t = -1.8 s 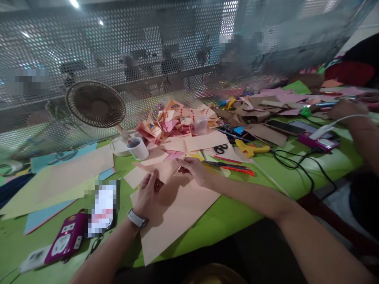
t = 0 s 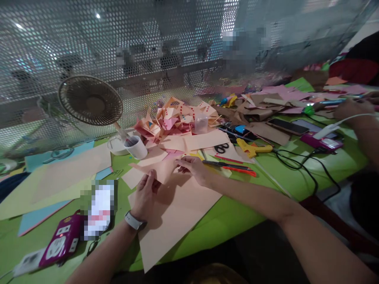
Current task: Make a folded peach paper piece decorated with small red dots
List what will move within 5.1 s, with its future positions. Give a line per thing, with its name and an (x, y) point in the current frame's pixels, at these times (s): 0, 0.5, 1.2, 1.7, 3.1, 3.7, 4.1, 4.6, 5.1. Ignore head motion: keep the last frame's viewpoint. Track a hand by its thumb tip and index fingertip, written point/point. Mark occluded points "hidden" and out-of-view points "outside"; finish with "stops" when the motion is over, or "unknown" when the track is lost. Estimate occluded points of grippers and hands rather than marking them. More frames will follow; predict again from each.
left hand: (156, 171)/(154, 180) (156, 171)/(154, 180) (157, 172)/(154, 179) (159, 175)/(162, 177) (169, 180)/(173, 182) (169, 180)/(171, 184) (169, 179)/(168, 187) (169, 177)/(166, 188) (165, 176)/(166, 177)
right hand: (176, 161)/(178, 166) (176, 162)/(177, 166) (175, 161)/(177, 166) (170, 174)/(175, 176) (170, 176)/(176, 179) (170, 175)/(173, 178) (174, 164)/(179, 174) (168, 178)/(175, 181) (189, 144)/(191, 157)

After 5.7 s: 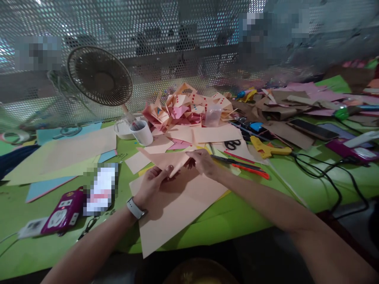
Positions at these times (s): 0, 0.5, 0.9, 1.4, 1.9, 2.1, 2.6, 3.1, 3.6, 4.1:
left hand: (172, 167)/(171, 174) (171, 167)/(169, 176) (172, 167)/(165, 180) (171, 169)/(171, 176) (172, 170)/(170, 178) (172, 169)/(170, 173) (176, 172)/(173, 165) (174, 173)/(171, 163) (171, 170)/(167, 165) (171, 173)/(165, 166)
right hand: (185, 151)/(186, 164) (172, 171)/(179, 176) (172, 171)/(178, 180) (171, 173)/(176, 179) (174, 167)/(181, 176) (174, 165)/(181, 174) (174, 164)/(182, 174) (174, 164)/(181, 174) (181, 152)/(186, 160) (183, 150)/(180, 165)

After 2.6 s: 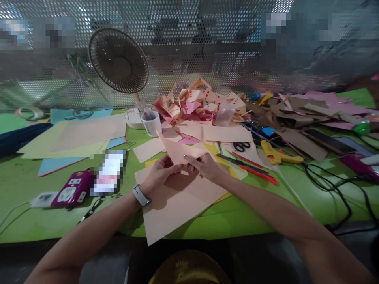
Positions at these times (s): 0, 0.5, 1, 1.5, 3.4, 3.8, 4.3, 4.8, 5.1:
folded peach paper piece: (179, 151) (179, 151) (179, 150) (179, 155) (174, 143) (175, 144) (174, 147) (176, 146) (178, 146)
black-handled scissors: (239, 146) (239, 146) (239, 146) (239, 146) (239, 146) (239, 146) (243, 144) (271, 148) (216, 137)
left hand: (184, 165)/(181, 158) (182, 166)/(179, 156) (180, 162)/(175, 157) (179, 165)/(174, 158) (168, 149)/(168, 153) (169, 151)/(169, 153) (168, 152)/(172, 156) (168, 150)/(171, 157) (168, 151)/(174, 154)
right hand: (183, 157)/(189, 168) (183, 157)/(188, 168) (191, 146)/(194, 155) (195, 144)/(188, 159) (217, 151)/(221, 153) (245, 145)/(247, 146) (243, 150)/(250, 151) (269, 155)/(268, 151) (199, 151)/(207, 145)

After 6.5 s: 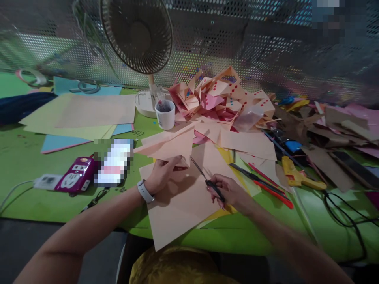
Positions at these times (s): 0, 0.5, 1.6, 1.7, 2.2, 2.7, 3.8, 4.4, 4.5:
folded peach paper piece: (176, 146) (177, 145) (179, 145) (179, 145) (179, 146) (180, 146) (181, 144) stops
left hand: (184, 156)/(183, 165) (183, 155)/(185, 163) (185, 157)/(187, 166) (185, 157)/(187, 166) (185, 158)/(189, 166) (179, 153)/(180, 162) (178, 151)/(172, 164) (181, 153)/(175, 166) (180, 153)/(175, 165)
right hand: (203, 188)/(212, 190) (200, 192)/(210, 191) (198, 194)/(210, 192) (198, 194)/(210, 192) (198, 194)/(210, 192) (200, 192)/(211, 192) (201, 192)/(213, 192) stops

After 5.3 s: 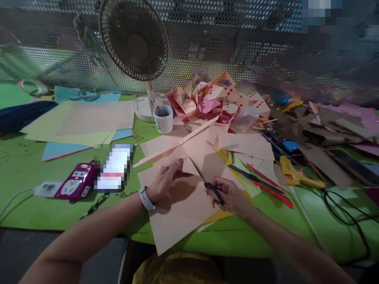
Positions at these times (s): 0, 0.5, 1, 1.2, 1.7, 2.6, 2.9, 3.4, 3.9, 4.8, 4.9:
folded peach paper piece: (186, 151) (187, 153) (188, 153) (189, 153) (191, 155) (193, 160) (194, 160) (187, 156) (196, 169) (192, 176) (190, 173)
black-handled scissors: (205, 182) (205, 182) (204, 182) (205, 182) (205, 182) (206, 182) (206, 182) (211, 180) (259, 163) (264, 170) (264, 170)
left hand: (183, 160)/(176, 174) (185, 161)/(178, 177) (185, 161)/(179, 177) (185, 161)/(180, 177) (189, 164)/(180, 180) (190, 167)/(183, 183) (192, 169)/(184, 183) (188, 163)/(179, 175) (189, 168)/(181, 183) (186, 174)/(176, 198) (188, 181)/(173, 206)
right hand: (202, 193)/(211, 193) (201, 193)/(209, 193) (201, 192)/(208, 192) (201, 193)/(208, 193) (200, 192)/(208, 192) (200, 191)/(207, 191) (201, 191)/(208, 192) (208, 188)/(214, 189) (260, 170)/(262, 171) (207, 181)/(201, 178) (207, 181)/(202, 179)

